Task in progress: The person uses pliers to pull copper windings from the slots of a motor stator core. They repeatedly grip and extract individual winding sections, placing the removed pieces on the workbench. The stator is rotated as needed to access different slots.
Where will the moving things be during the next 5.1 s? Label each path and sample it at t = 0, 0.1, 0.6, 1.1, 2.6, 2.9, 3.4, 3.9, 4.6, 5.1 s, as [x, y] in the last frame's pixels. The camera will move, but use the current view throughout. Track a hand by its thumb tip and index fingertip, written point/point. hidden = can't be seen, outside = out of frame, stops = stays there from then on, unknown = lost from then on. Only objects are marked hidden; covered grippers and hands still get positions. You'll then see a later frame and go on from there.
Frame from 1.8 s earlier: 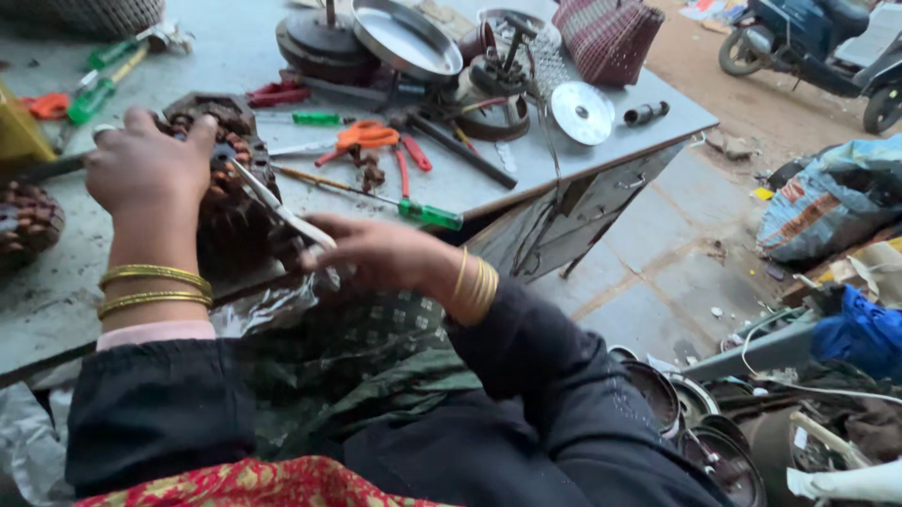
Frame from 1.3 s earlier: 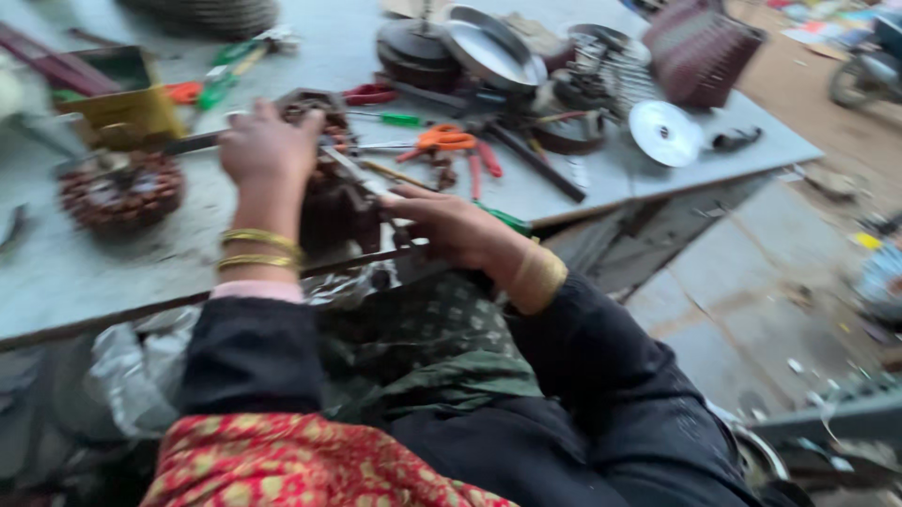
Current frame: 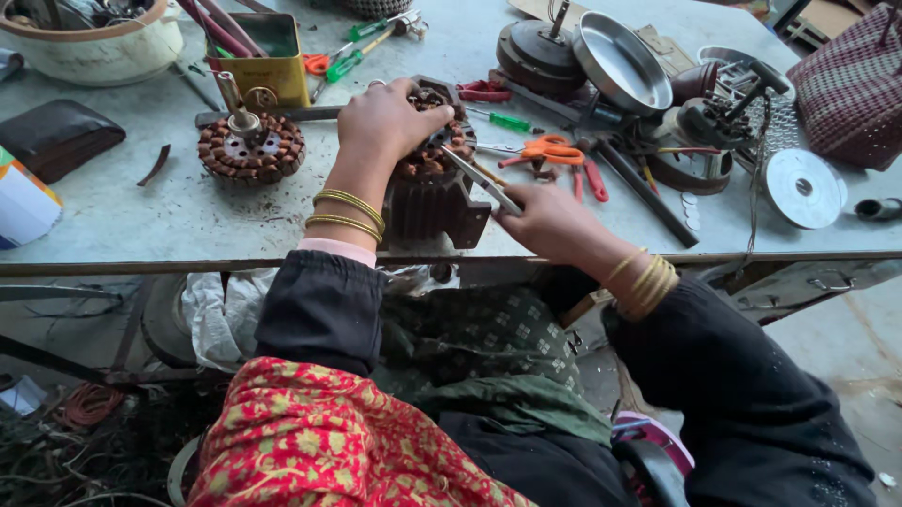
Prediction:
metal long-nose pliers: [490, 189] [490, 190] [464, 209] [444, 220] [432, 239] [530, 199] [545, 188] [573, 194] [544, 242] [466, 238]
motor stator in finned housing: [431, 166] [431, 166] [429, 168] [412, 176] [417, 179] [411, 184] [415, 175] [417, 177] [407, 175] [415, 172]
copper winding piece: hidden hidden hidden hidden [423, 169] [536, 147] [555, 160] [544, 183] hidden hidden
left hand: [449, 116]/[408, 82] [449, 115]/[409, 83] [448, 118]/[407, 86] [440, 124]/[398, 94] [440, 132]/[401, 108] [427, 128]/[391, 101] [437, 124]/[399, 96] [437, 124]/[397, 94] [427, 124]/[387, 90] [433, 112]/[356, 77]
right hand: [496, 212]/[502, 203] [493, 226]/[500, 236] [470, 246]/[459, 259] [441, 247]/[428, 278] [444, 248]/[422, 287] [541, 211]/[511, 219] [547, 193]/[538, 202] [567, 203]/[579, 210] [551, 273]/[547, 257] [495, 266]/[464, 246]

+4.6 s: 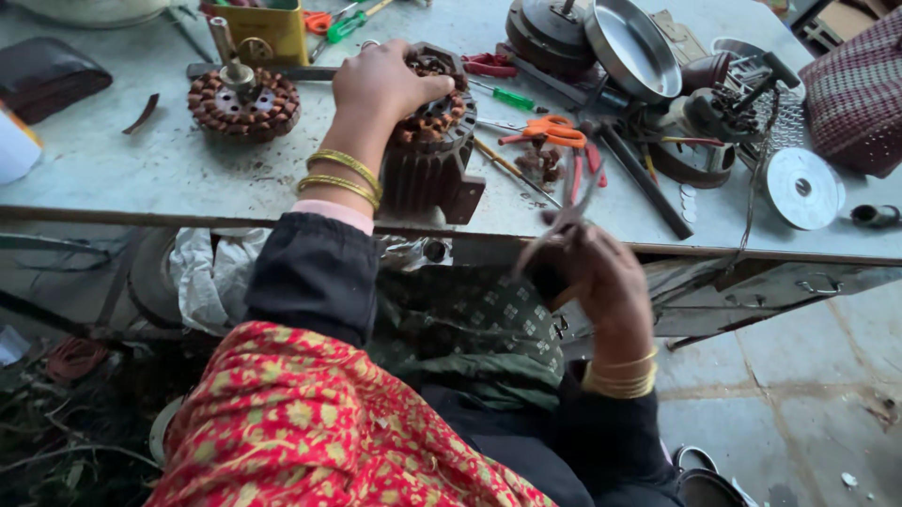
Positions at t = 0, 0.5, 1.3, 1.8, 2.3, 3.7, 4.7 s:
metal long-nose pliers: [565, 218] [484, 210] [492, 203] [498, 195] [500, 189] [500, 164] [486, 165]
motor stator in finned housing: [426, 141] [434, 138] [438, 147] [443, 142] stops
left hand: [451, 88]/[411, 49] [458, 75]/[380, 31] [473, 81]/[421, 42] [475, 80]/[424, 43] [475, 79]/[424, 46] [476, 79]/[428, 43] [469, 59]/[422, 44]
right hand: [570, 250]/[567, 235] [512, 240]/[480, 218] [515, 222]/[486, 210] [507, 240]/[494, 221] [522, 209]/[501, 204] [530, 176]/[509, 174] [525, 184]/[495, 161]

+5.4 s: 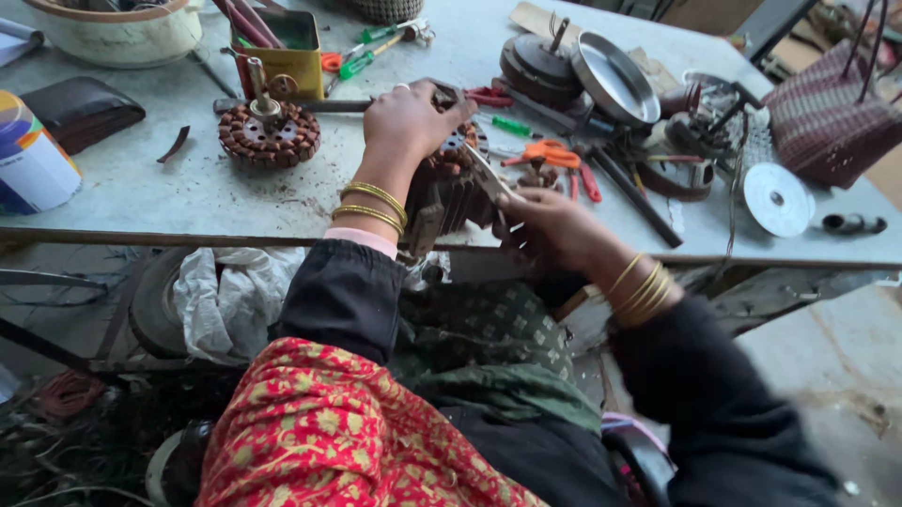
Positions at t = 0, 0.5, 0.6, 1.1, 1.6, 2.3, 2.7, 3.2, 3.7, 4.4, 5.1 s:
metal long-nose pliers: [493, 186] [475, 207] [477, 204] [484, 187] [570, 185] [551, 186] [546, 197] [485, 222] [484, 209] [477, 194] [470, 199]
copper winding piece: hidden hidden hidden [455, 138] [553, 138] [556, 158] [549, 172] hidden hidden hidden hidden
left hand: [477, 107]/[428, 94] [473, 112]/[424, 86] [473, 110]/[425, 80] [468, 118]/[424, 83] [469, 119]/[424, 83] [469, 119]/[427, 88] [467, 121]/[424, 91] [455, 107]/[399, 98] [458, 106]/[401, 97] [453, 88]/[407, 98] [453, 94]/[406, 102]
right hand: [503, 194]/[499, 210] [488, 219]/[461, 225] [495, 223]/[464, 227] [486, 210]/[500, 212] [556, 210]/[558, 201] [563, 201]/[546, 197] [563, 214]/[543, 213] [492, 242]/[490, 231] [483, 229]/[489, 232] [471, 211]/[474, 186] [487, 209]/[476, 225]

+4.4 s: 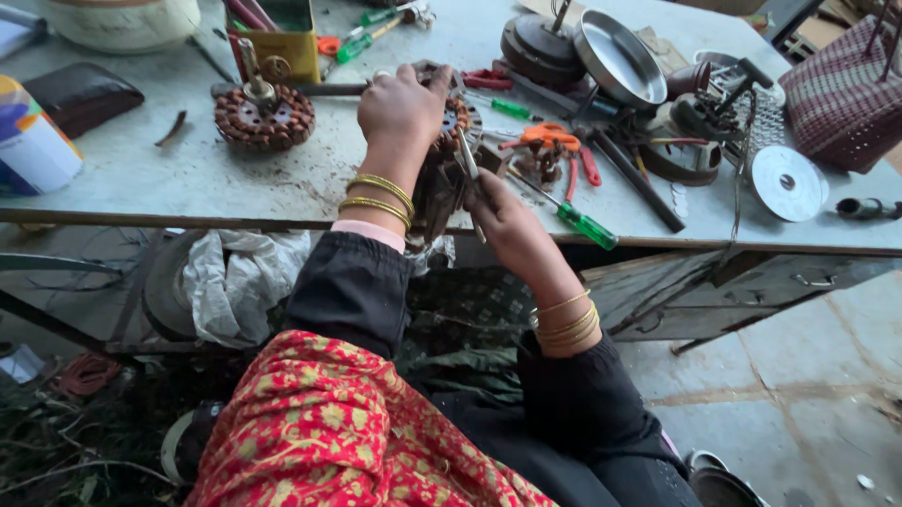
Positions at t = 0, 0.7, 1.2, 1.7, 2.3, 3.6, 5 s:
metal long-nose pliers: [472, 176] [467, 182] [467, 192] [479, 181] [579, 175] [563, 191] [543, 233]
motor stator in finned housing: [448, 149] [447, 154] [443, 154] [444, 155] [446, 155] [444, 160] [471, 166]
copper winding piece: hidden hidden hidden [437, 150] [586, 130] hidden hidden
left hand: [449, 68]/[403, 80] [450, 74]/[403, 84] [461, 82]/[409, 79] [460, 80]/[413, 67] [458, 82]/[413, 67] [468, 112]/[404, 85] [508, 187]/[444, 91]
right hand: [465, 193]/[469, 168] [484, 192]/[473, 209] [488, 199]/[454, 217] [486, 199]/[499, 196] [587, 173]/[572, 172] [582, 201]/[573, 205] [555, 288]/[528, 237]

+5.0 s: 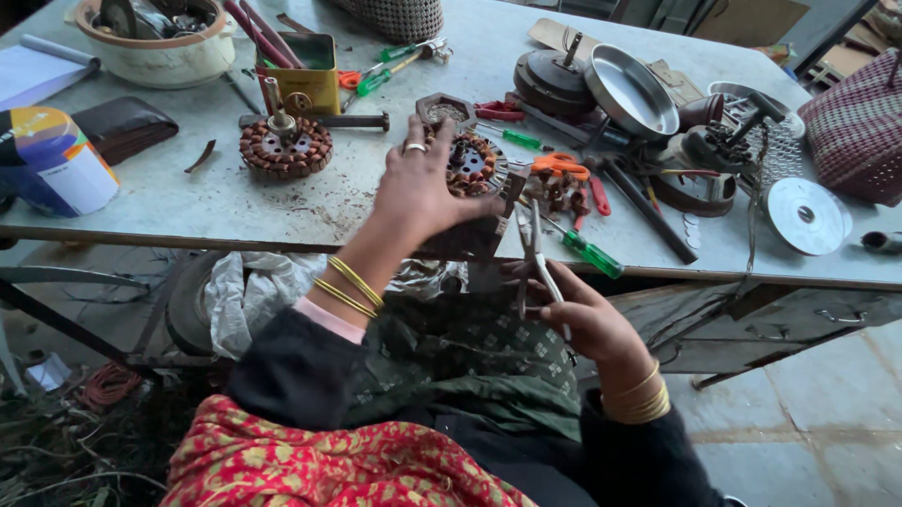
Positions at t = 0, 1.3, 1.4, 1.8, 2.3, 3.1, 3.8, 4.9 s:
metal long-nose pliers: [537, 258] [508, 216] [510, 211] [512, 204] [509, 199] [497, 215] [487, 225] [500, 228]
left hand: [500, 211]/[440, 119] [487, 127]/[459, 128] [481, 125]/[445, 127] [479, 121]/[444, 124] [476, 120]/[446, 122] [477, 127]/[448, 124] [479, 134]/[447, 136] [471, 140]/[448, 129]
right hand: [548, 314]/[523, 261] [521, 234]/[499, 233] [528, 229]/[509, 224] [521, 216]/[520, 233] [516, 230]/[524, 200] [505, 226]/[489, 243] [503, 235]/[475, 253] [498, 247]/[504, 248]

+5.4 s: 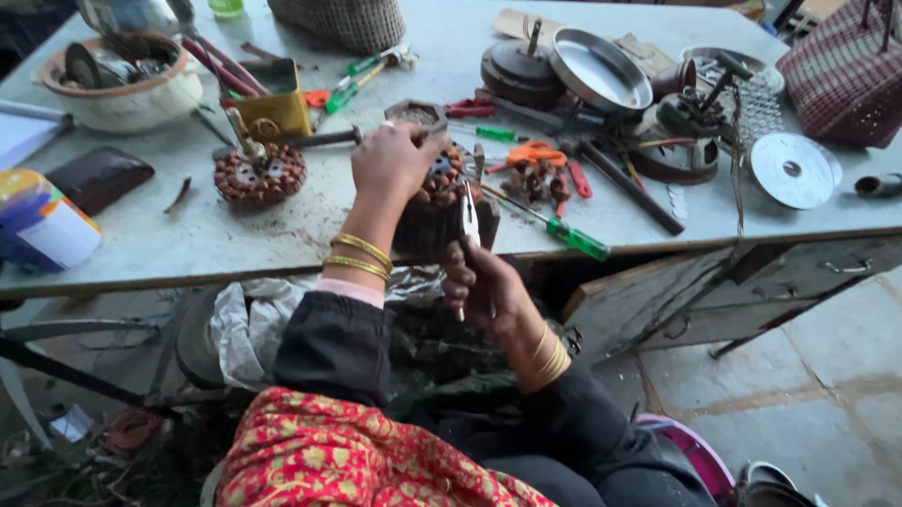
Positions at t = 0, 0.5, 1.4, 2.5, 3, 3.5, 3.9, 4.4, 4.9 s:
metal long-nose pliers: [468, 228] [471, 233] [509, 206] [578, 171] [599, 153] [632, 182] [514, 244] [476, 227] [488, 257]
motor stator in finned housing: [434, 192] [438, 195] [446, 200] [446, 199] [442, 198] [444, 200] [437, 200] [418, 208] [401, 203]
copper winding piece: hidden hidden [460, 185] [541, 155] [540, 161] [540, 161] hidden hidden hidden
left hand: [449, 139]/[425, 134] [449, 137]/[422, 134] [455, 138]/[403, 140] [452, 154]/[418, 136] [453, 155]/[417, 138] [454, 154]/[418, 135] [443, 153]/[407, 137] [422, 149]/[373, 146] [411, 148]/[366, 140]
right hand: [472, 239]/[460, 256] [448, 257]/[463, 243] [523, 227]/[528, 199] [584, 185]/[582, 177] [622, 159]/[623, 163] [636, 201]/[631, 208] [510, 261]/[496, 249] [476, 243]/[462, 221] [488, 276]/[465, 254]

